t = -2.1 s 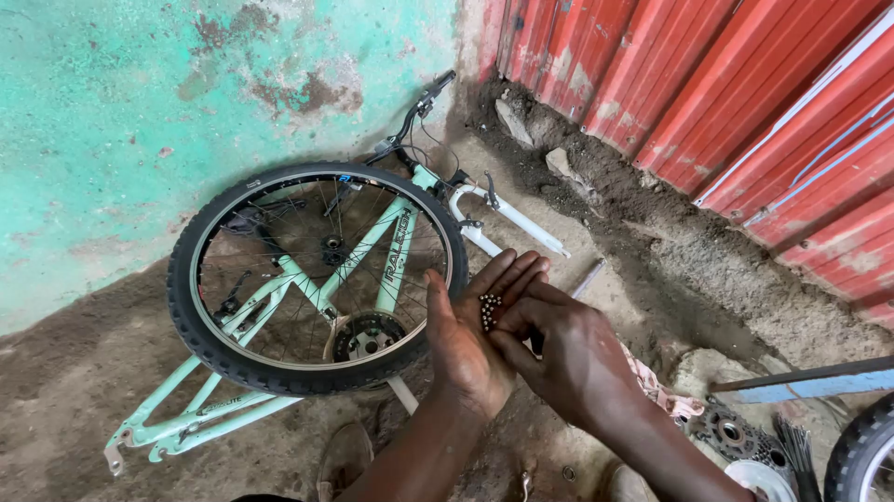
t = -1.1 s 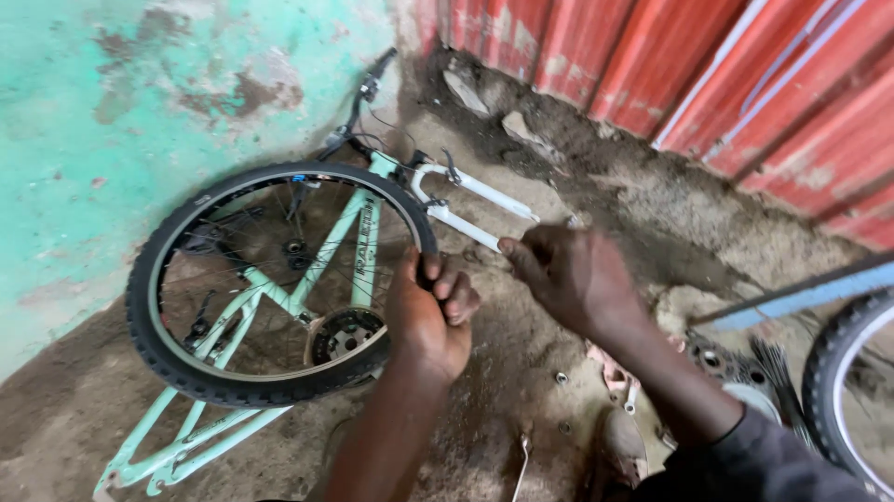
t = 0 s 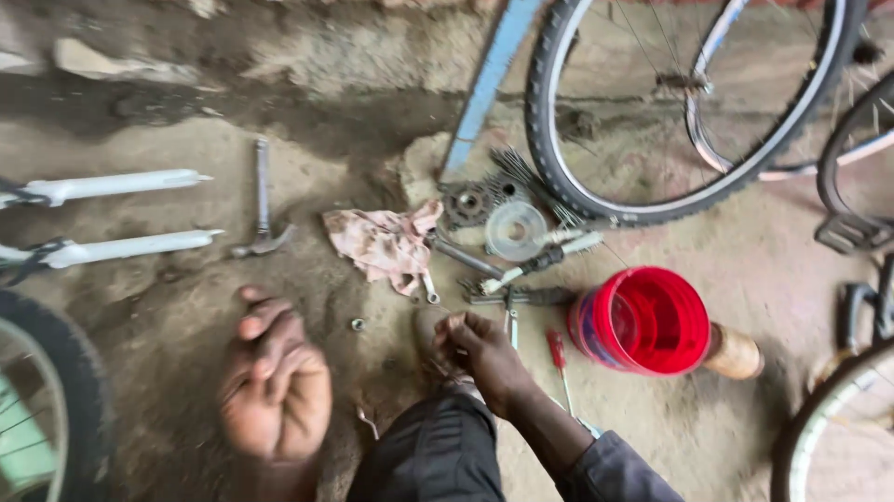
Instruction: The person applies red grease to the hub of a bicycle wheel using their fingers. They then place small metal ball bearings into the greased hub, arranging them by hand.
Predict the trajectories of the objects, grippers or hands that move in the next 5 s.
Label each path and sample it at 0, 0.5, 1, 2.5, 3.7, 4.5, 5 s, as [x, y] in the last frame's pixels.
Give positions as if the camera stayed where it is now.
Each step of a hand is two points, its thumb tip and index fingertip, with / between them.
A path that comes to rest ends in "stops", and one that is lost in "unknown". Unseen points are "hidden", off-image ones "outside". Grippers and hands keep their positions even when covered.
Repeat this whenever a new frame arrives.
tan jar of red grease: [732, 351] [732, 351] [689, 352] outside outside outside outside
left hand: [256, 353]/[247, 291] [369, 283]/[365, 286] [376, 273]/[365, 299] outside outside outside outside
right hand: [454, 322]/[443, 333] [642, 381]/[633, 384] [722, 358]/[701, 379] unknown

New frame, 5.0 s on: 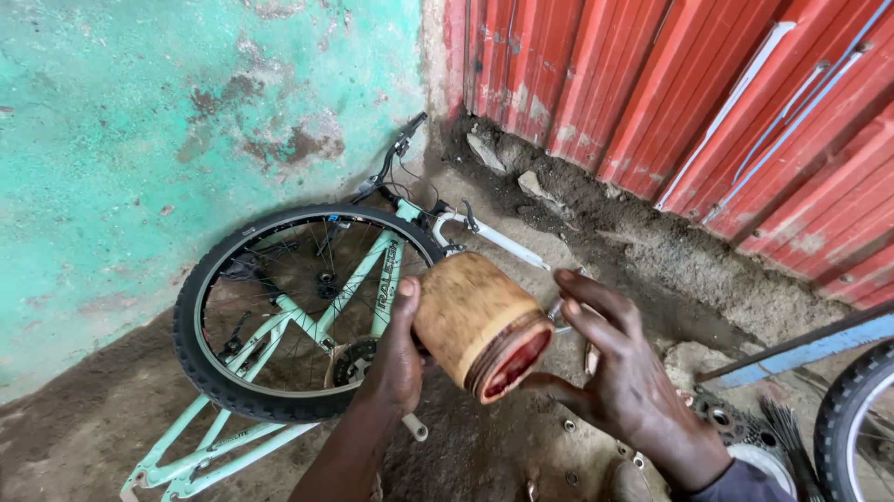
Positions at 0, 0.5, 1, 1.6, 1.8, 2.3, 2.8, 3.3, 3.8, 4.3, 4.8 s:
tan jar of red grease: [482, 325] [465, 311] [456, 313] [468, 330] [472, 338] [480, 332] [469, 325] [445, 318] [438, 324] [420, 309] [460, 314]
left hand: [401, 291]/[431, 277] [394, 301]/[427, 293] [375, 307]/[415, 289] [357, 325]/[427, 280] [353, 318]/[440, 314] [417, 312]/[444, 294] [420, 315]/[449, 312] [375, 318]/[402, 276] [367, 323]/[397, 280] [340, 315]/[378, 275] [383, 322]/[433, 307]
right hand: [523, 392]/[564, 307] [515, 376]/[524, 325] [480, 414]/[499, 380] [459, 411]/[517, 338] [492, 413]/[524, 354] [521, 381]/[538, 319] [526, 367]/[531, 334] [469, 419]/[489, 378] [467, 455]/[471, 403] [546, 372]/[481, 362] [501, 418]/[594, 261]

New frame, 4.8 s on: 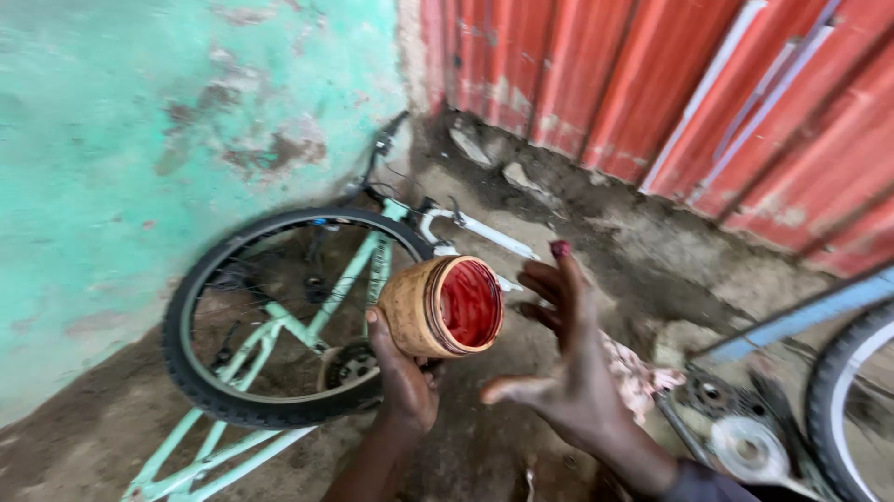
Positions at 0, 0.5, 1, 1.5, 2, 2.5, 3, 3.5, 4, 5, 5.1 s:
tan jar of red grease: [440, 307] [620, 277] [619, 312] [609, 316] stops
bicycle wheel with knobby tire and black rim: [303, 315] [303, 315] [303, 315] [303, 315] [312, 325] [324, 316] [489, 327] outside outside outside outside
left hand: [366, 321]/[416, 302] [456, 297]/[495, 304] [394, 324]/[420, 335] [266, 270]/[293, 267] [260, 292]/[297, 278] [245, 310]/[284, 290] [159, 345]/[139, 333] [116, 466]/[173, 413] [415, 411]/[416, 407] [495, 394]/[438, 437] [493, 390]/[438, 433]
right hand: [481, 403]/[563, 244] [594, 286]/[674, 249] [604, 312]/[656, 294] [546, 299]/[584, 283] [358, 333]/[366, 280] [358, 309]/[378, 276] [571, 285]/[608, 227] outside/[732, 479] outside/[679, 463] outside outside

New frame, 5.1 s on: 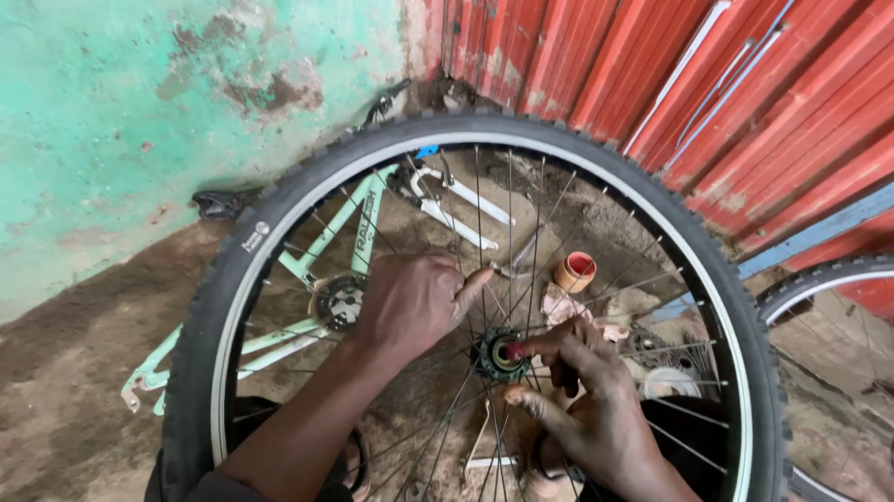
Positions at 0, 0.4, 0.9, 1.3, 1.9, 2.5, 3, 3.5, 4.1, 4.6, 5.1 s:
bicycle wheel with knobby tire and black rim: [497, 354] [477, 329] [458, 327] [474, 316] [488, 302] [524, 291] [528, 289] [503, 297] [440, 344] [422, 343] [412, 339]
right hand: [508, 399]/[515, 363] [496, 398]/[513, 365] [516, 406]/[518, 381] [526, 419]/[525, 356] [557, 405]/[524, 357] [521, 441]/[513, 358] [496, 458]/[506, 369] [571, 392]/[540, 348] [536, 411]/[516, 361] [543, 416]/[517, 352] [536, 440]/[511, 360]

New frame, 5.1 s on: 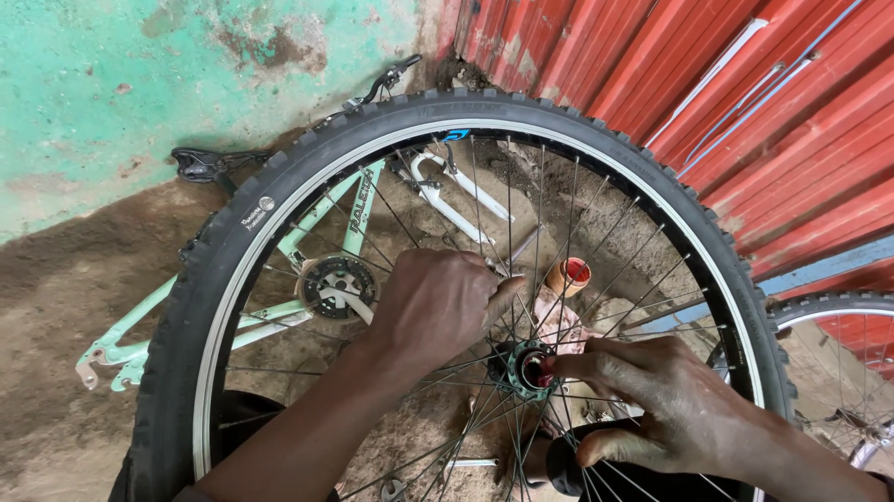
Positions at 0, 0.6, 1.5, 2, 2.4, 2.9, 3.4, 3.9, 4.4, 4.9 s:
right hand: [578, 467]/[547, 373] [550, 461]/[536, 383] [622, 471]/[554, 376] [656, 456]/[563, 372] [623, 475]/[541, 378] [628, 479]/[540, 375] [631, 480]/[534, 369] [622, 468]/[542, 361] [610, 457]/[543, 354] [649, 455]/[551, 376]

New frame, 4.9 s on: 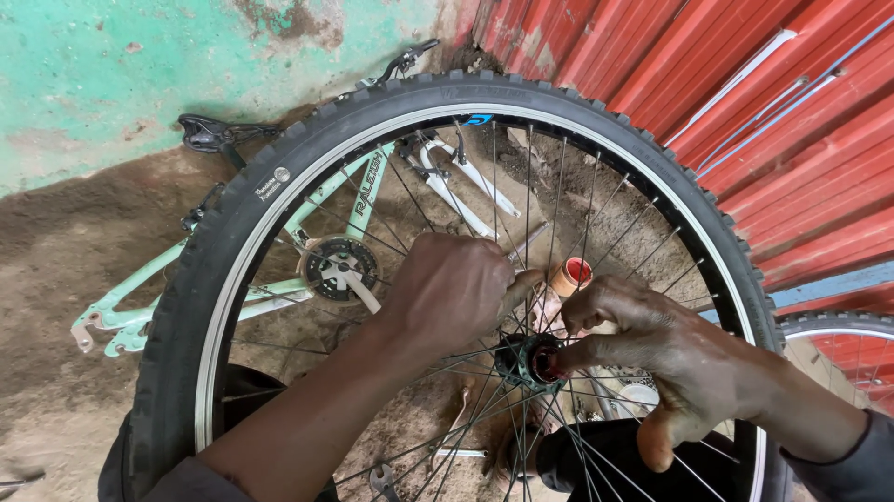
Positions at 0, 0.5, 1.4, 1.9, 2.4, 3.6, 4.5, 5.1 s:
bicycle wheel with knobby tire and black rim: [531, 361] [534, 362] [532, 358] [533, 360] [534, 352] [600, 283] [550, 389] [665, 451]
left hand: [528, 275]/[474, 307] [528, 274]/[472, 308] [525, 269]/[473, 304] [495, 234]/[454, 257] [140, 244]/[173, 291] [144, 7]/[216, 36] [216, 204]/[255, 222] [561, 209]/[559, 239]
right hand: [661, 468]/[557, 378] [676, 405]/[585, 404] [688, 392]/[545, 383] [868, 323]/[700, 275] [805, 347]/[765, 361] outside/[857, 220] [830, 397]/[835, 397] outside/[827, 375]

